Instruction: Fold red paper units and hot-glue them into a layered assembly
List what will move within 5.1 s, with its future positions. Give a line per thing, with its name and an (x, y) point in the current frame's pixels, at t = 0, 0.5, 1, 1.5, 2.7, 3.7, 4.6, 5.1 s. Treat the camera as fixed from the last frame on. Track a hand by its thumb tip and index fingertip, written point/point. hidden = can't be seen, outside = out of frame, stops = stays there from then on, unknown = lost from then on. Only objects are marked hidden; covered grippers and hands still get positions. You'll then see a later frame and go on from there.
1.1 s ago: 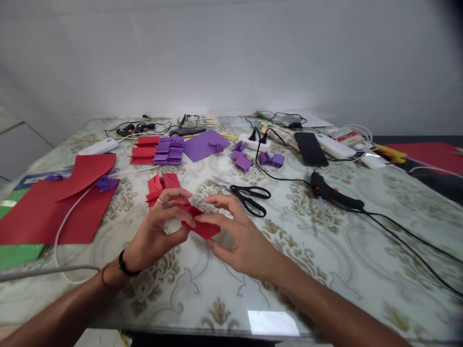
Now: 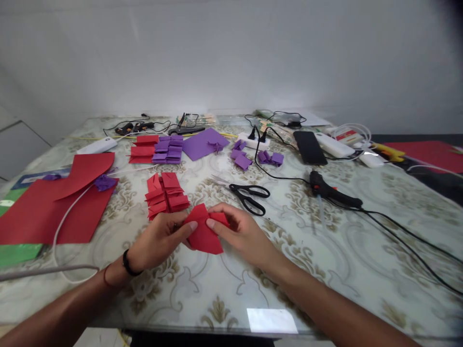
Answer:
folded red paper piece: (204, 232) (205, 239) (205, 241) (207, 237) (207, 228) (202, 223) (205, 210) (204, 210)
left hand: (198, 222)/(190, 238) (195, 221)/(198, 219) (188, 227)/(194, 231) (195, 229)/(200, 223) (199, 218)/(193, 231) (195, 217)/(195, 221) (200, 229)/(199, 232) (199, 224)/(190, 230)
right hand: (207, 221)/(206, 219) (208, 222)/(204, 217) (216, 226)/(208, 234) (206, 224)/(207, 230) (215, 218)/(207, 205) (199, 245)/(193, 232) (207, 219)/(208, 228) (206, 221)/(210, 223)

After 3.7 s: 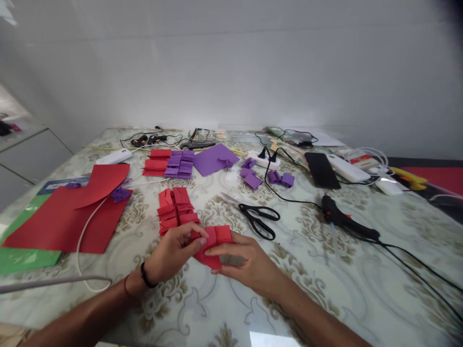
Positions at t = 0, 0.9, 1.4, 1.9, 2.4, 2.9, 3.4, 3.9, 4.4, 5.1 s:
folded red paper piece: (213, 245) (217, 233) (216, 232) (219, 233) (217, 243) (213, 251) (212, 250) (211, 251) (207, 247) (204, 250)
left hand: (206, 238)/(206, 241) (212, 252)/(211, 254) (211, 247)/(202, 251) (211, 248)/(199, 250) (204, 242)/(195, 233) (214, 251)/(213, 261) (215, 251)/(217, 255) (215, 250)/(215, 258) (212, 244)/(208, 258) (210, 244)/(211, 255)
right hand: (210, 267)/(204, 253) (219, 243)/(220, 252) (218, 245)/(221, 246) (220, 242)/(233, 223) (214, 251)/(216, 254) (215, 250)/(217, 240) (215, 256)/(217, 244) (216, 253)/(217, 246) (215, 250)/(221, 261) (216, 248)/(223, 266)

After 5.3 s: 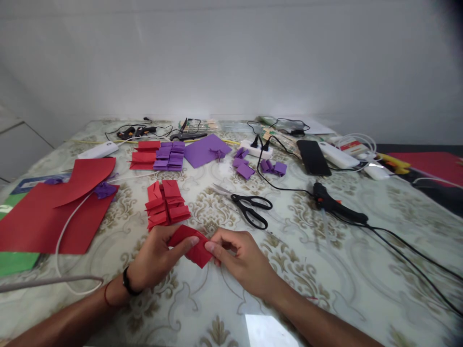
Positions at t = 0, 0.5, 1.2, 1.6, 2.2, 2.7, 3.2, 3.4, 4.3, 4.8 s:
folded red paper piece: (193, 245) (199, 260) (199, 234) (200, 223) (194, 243) (199, 252) (196, 258) (197, 256) (197, 254) (195, 251)
left hand: (199, 238)/(199, 249) (203, 251)/(186, 265) (203, 241)/(201, 232) (198, 235)/(187, 221) (198, 242)/(196, 226) (201, 245)/(203, 249) (199, 247)/(196, 260) (198, 243)/(195, 256) (198, 249)/(200, 255) (197, 245)/(193, 254)
right hand: (205, 242)/(213, 259) (204, 249)/(211, 263) (207, 236)/(209, 247) (209, 233)/(217, 226) (205, 240)/(205, 234) (207, 249)/(208, 254) (215, 253)/(218, 258) (217, 250)/(218, 255) (212, 253)/(214, 260) (220, 244)/(216, 250)

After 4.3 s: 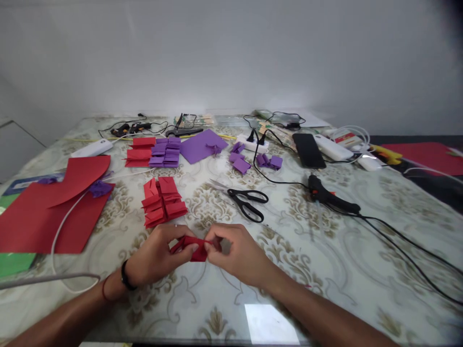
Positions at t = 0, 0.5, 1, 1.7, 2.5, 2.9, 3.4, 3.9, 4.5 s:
folded red paper piece: (195, 249) (192, 246) (189, 246) (192, 243) (193, 243) (192, 231) (194, 249) (195, 255) (192, 244)
left hand: (195, 244)/(198, 250) (193, 240)/(191, 249) (197, 246)/(199, 250) (189, 241)/(190, 245) (192, 239)/(189, 246) (192, 232)/(188, 237) (199, 242)/(196, 252) (198, 248)/(191, 257) (198, 238)/(197, 246)
right hand: (209, 248)/(211, 254) (216, 239)/(213, 244) (204, 249)/(206, 253) (210, 242)/(213, 246) (218, 237)/(220, 242) (202, 246)/(207, 243) (205, 245)/(215, 251) (209, 250)/(217, 252) (208, 234)/(214, 241)

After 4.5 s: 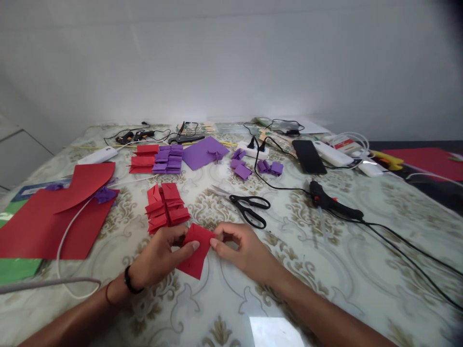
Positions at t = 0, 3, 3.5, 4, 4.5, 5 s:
folded red paper piece: (195, 251) (195, 236) (191, 236) (195, 243) (198, 250) (195, 250)
left hand: (201, 244)/(201, 252) (192, 231)/(192, 227) (190, 229)/(183, 208) (192, 231)/(189, 211) (201, 244)/(195, 254) unknown

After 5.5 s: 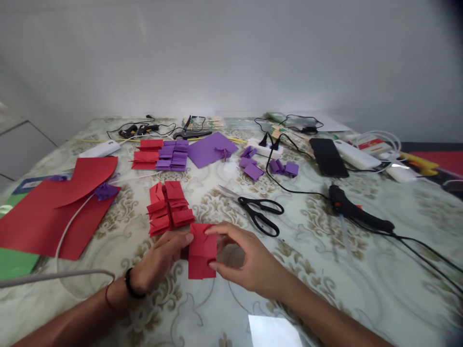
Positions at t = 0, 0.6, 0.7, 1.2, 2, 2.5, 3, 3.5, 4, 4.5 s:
folded red paper piece: (203, 251) (212, 249) (207, 252) (217, 250) (215, 249) (214, 251) (216, 251) (217, 250) (213, 259) (212, 254)
right hand: (211, 261)/(204, 236) (215, 237)/(212, 240) (211, 244)/(209, 242) (215, 229)/(221, 239) (216, 227)/(227, 240) (213, 235)/(224, 241) (216, 231)/(221, 225) (217, 230)/(219, 224) (211, 239)/(218, 245) (214, 235)/(227, 251)

